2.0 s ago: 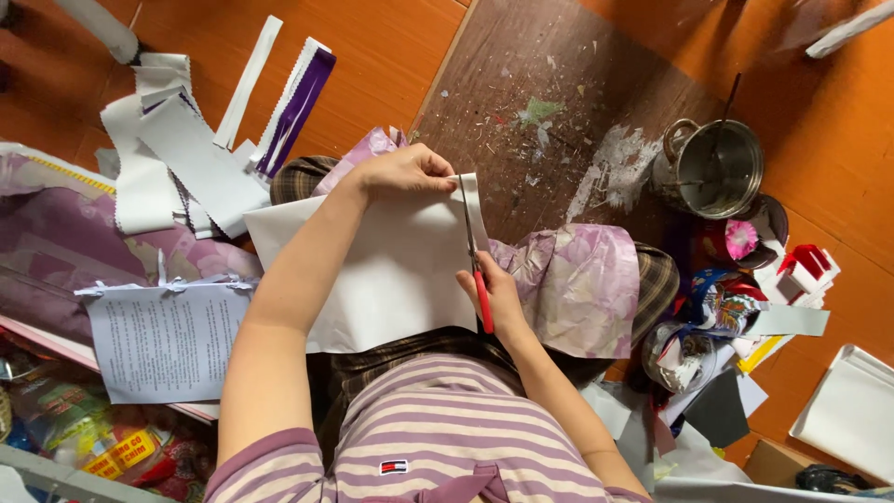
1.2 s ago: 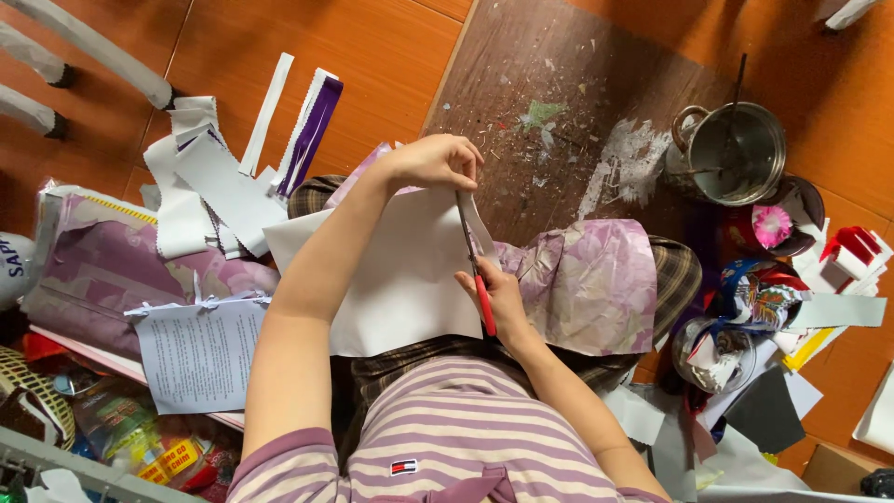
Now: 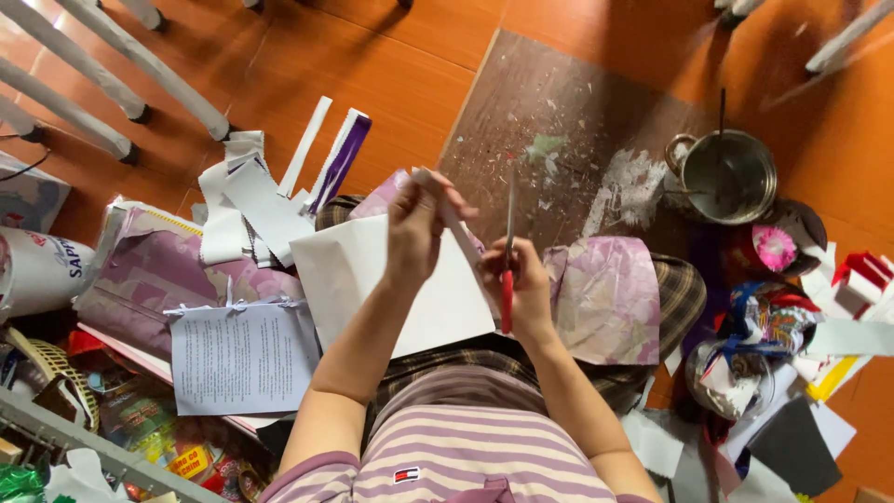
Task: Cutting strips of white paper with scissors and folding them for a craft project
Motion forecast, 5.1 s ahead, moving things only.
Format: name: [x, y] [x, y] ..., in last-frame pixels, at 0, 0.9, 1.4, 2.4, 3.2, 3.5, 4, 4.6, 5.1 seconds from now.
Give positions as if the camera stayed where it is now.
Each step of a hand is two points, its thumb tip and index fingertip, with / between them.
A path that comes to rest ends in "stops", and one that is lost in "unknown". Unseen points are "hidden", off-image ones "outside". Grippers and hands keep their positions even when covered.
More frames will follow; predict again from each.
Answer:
red-handled scissors: [507, 261] [492, 277] [485, 287] [483, 289] [489, 275] [526, 232] [562, 214] [461, 285] [459, 281]
white paper strip: [458, 233] [415, 212] [413, 220] [423, 204] [451, 235] [487, 251] [435, 188] [406, 183] [411, 186]
left hand: [431, 178]/[453, 193] [422, 180]/[431, 169] [427, 198]/[435, 181] [423, 199]/[433, 210] [456, 230]/[450, 252] [469, 261]/[476, 270] [429, 220]/[440, 226] [393, 169]/[425, 171] [391, 164]/[418, 168]
right hand: [476, 271]/[493, 244] [476, 305]/[473, 270] [471, 316]/[464, 280] [497, 309]/[461, 301] [504, 282]/[468, 281] [484, 257]/[504, 221] [536, 232]/[528, 216] [444, 306]/[448, 282] [441, 298]/[450, 288]

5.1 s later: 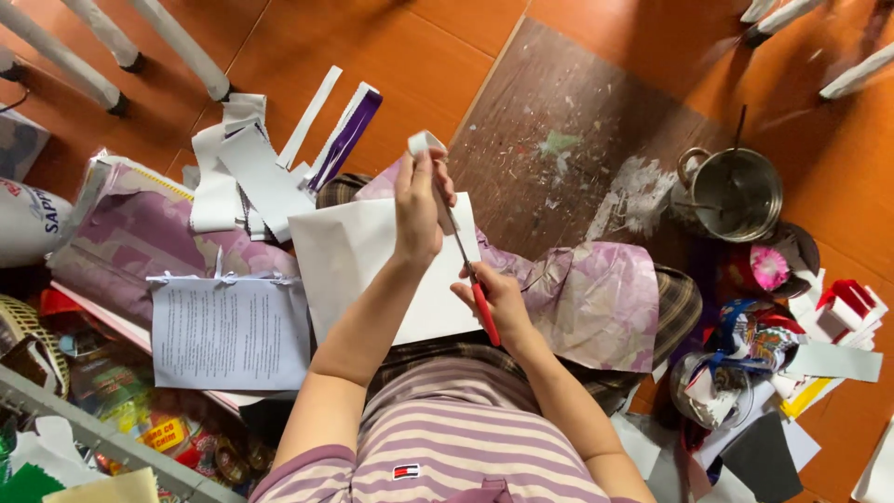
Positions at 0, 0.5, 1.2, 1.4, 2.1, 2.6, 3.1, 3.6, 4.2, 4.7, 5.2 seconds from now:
red-handled scissors: [471, 275] [472, 273] [476, 288] [476, 281] [487, 280] [490, 259] [493, 254] [516, 236] [478, 274] stops
white paper strip: [433, 175] [444, 192] [437, 189] [443, 197] [462, 211] [479, 239] [482, 231] [488, 205] [431, 126] [422, 133] [432, 155]
left hand: [414, 150]/[441, 156] [421, 153]/[449, 164] [420, 157]/[444, 166] [423, 153]/[445, 163] [447, 169]/[453, 162] [475, 199]/[473, 200] [490, 233]/[486, 234] [474, 229]/[476, 244] [430, 131]/[457, 140] [422, 130]/[442, 147] [417, 127]/[441, 146]
right hand: [452, 290]/[461, 281] [452, 286]/[461, 278] [452, 300]/[470, 294] [457, 293]/[468, 290] [464, 289]/[472, 277] [469, 277]/[474, 263] [475, 276]/[482, 251] [504, 245]/[496, 231] [466, 298]/[458, 269] [451, 285]/[461, 276] [449, 288]/[462, 276]

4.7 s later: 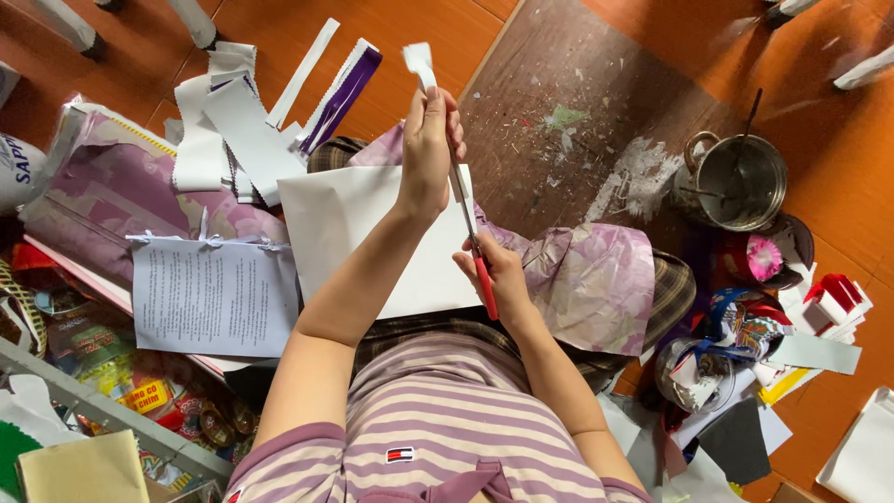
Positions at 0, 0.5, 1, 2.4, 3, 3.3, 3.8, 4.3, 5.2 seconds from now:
red-handled scissors: [475, 249] [475, 254] [479, 254] [499, 244] [501, 239] [503, 230] [626, 227] [660, 148] [524, 235]
white paper strip: [433, 95] [442, 121] [450, 128] [502, 180] [512, 211] [511, 220] [448, 174] [529, 142] [330, 97]
left hand: [433, 92]/[454, 112] [428, 88]/[452, 111] [436, 90]/[456, 111] [492, 168]/[491, 159] [511, 171]/[505, 170] [510, 173]/[505, 173] [505, 181]/[502, 181] [459, 161]/[475, 153] [390, 121]/[386, 110]
right hand: [453, 260]/[464, 251] [451, 263]/[464, 251] [451, 267]/[466, 250] [470, 248]/[479, 237] [473, 246]/[482, 227] [471, 251]/[484, 230] [577, 231]/[597, 216] [619, 157]/[644, 140] [509, 235]/[516, 213]

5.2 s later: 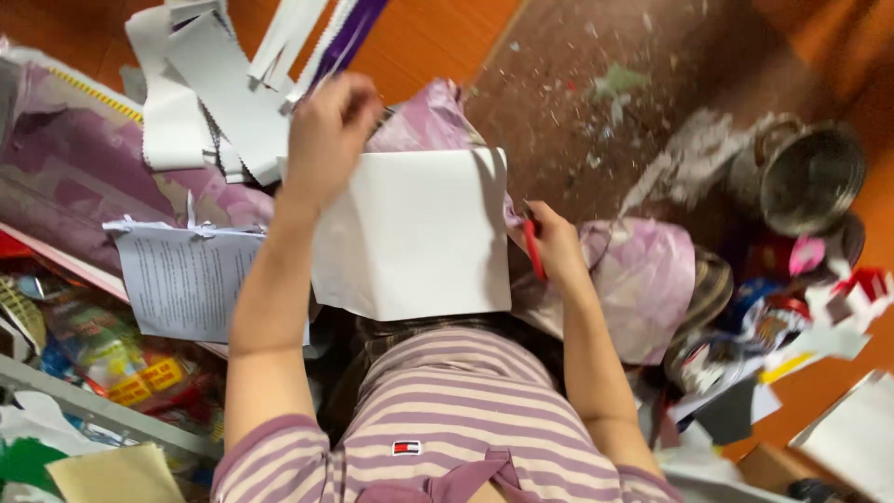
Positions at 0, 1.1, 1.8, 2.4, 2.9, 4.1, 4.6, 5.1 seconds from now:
red-handled scissors: [531, 235] [598, 243] [535, 303] [537, 301] [535, 294] [521, 270] [518, 273] [516, 262]
folded white paper sheet: [412, 233] [414, 193] [417, 193] [420, 203] [427, 209] [420, 237] [420, 238] [424, 250]
left hand: [380, 112]/[375, 99] [489, 249]/[486, 239] [490, 258]/[494, 249] [494, 270]/[496, 264] [513, 334]/[513, 331] [482, 169]/[490, 154] [483, 168]/[488, 156] [487, 177]/[488, 169]
right hand: [515, 235]/[525, 208] [573, 255]/[573, 244] [519, 328]/[521, 297] [522, 315]/[521, 305] [522, 304]/[523, 297] [508, 287]/[515, 267] [501, 284]/[507, 276] [496, 269]/[504, 266]

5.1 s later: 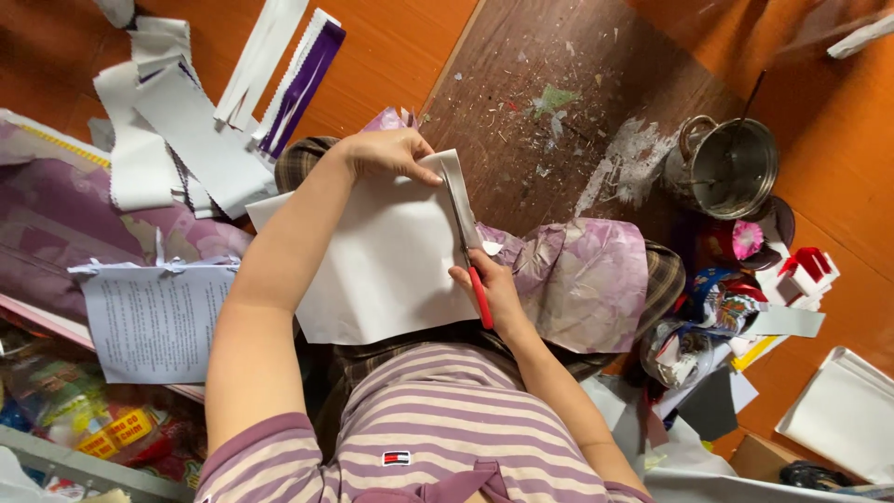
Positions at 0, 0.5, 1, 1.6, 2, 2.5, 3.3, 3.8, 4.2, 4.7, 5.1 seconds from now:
red-handled scissors: [469, 263] [467, 247] [467, 250] [531, 294] [569, 260] [532, 308] [525, 355] [555, 287] [670, 251] [469, 291] [461, 283]
folded white paper sheet: [377, 254] [378, 257] [383, 256] [357, 266] stops
white paper strip: [462, 203] [466, 206] [472, 185] [511, 139] [545, 228] [463, 246] [484, 261] [509, 276] [530, 250] [414, 152] [403, 146]
left hand: [433, 184]/[434, 178] [436, 187]/[434, 184] [455, 189]/[462, 165] [504, 129]/[496, 128] [563, 255]/[571, 222] [474, 211]/[481, 204] [486, 268]/[471, 284] [502, 281]/[501, 293] [466, 271]/[484, 277] [402, 140]/[435, 135] [397, 140]/[429, 138]
right hand: [451, 270]/[459, 268] [449, 264]/[464, 259] [451, 259]/[461, 259] [517, 274]/[522, 254] [523, 251]/[553, 224] [501, 328]/[506, 293] [545, 397]/[487, 347] [524, 316]/[513, 293] [597, 259]/[621, 230] [452, 319]/[446, 285] [439, 310]/[444, 278]

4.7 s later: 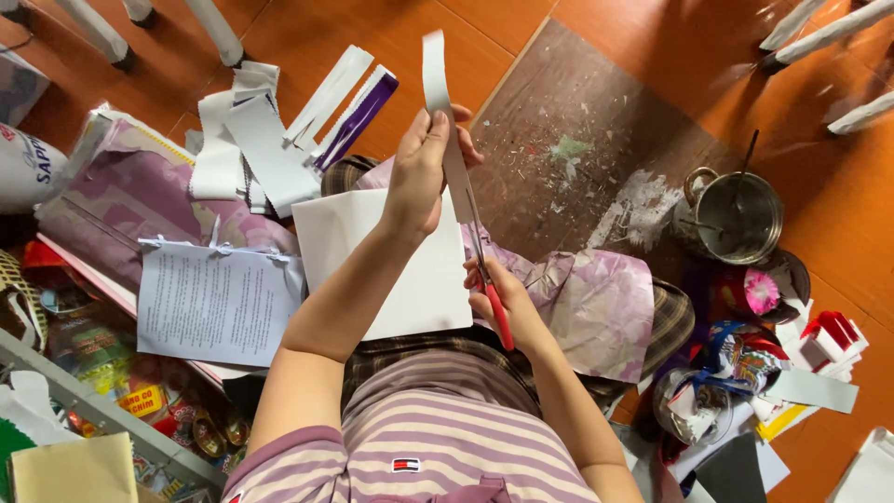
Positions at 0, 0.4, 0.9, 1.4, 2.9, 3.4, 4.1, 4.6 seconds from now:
red-handled scissors: [485, 275] [478, 268] [481, 267] [485, 271] [507, 272] [510, 266] [490, 273] [477, 272]
white paper strip: [447, 126] [439, 126] [452, 125] [460, 154] [508, 219] [513, 213] [484, 167] [460, 131]
left hand: [439, 113]/[465, 115] [435, 118]/[460, 122] [447, 131]/[475, 143] [452, 133]/[479, 145] [518, 194]/[510, 198] [518, 242]/[514, 238] [466, 117]/[489, 129] [451, 101]/[473, 110]
right hand: [467, 299]/[464, 269] [456, 287]/[464, 264] [455, 281]/[467, 267] [453, 281]/[473, 275] [484, 270]/[487, 272] [494, 264]/[494, 265] [476, 291]/[470, 266] [464, 294]/[461, 272]

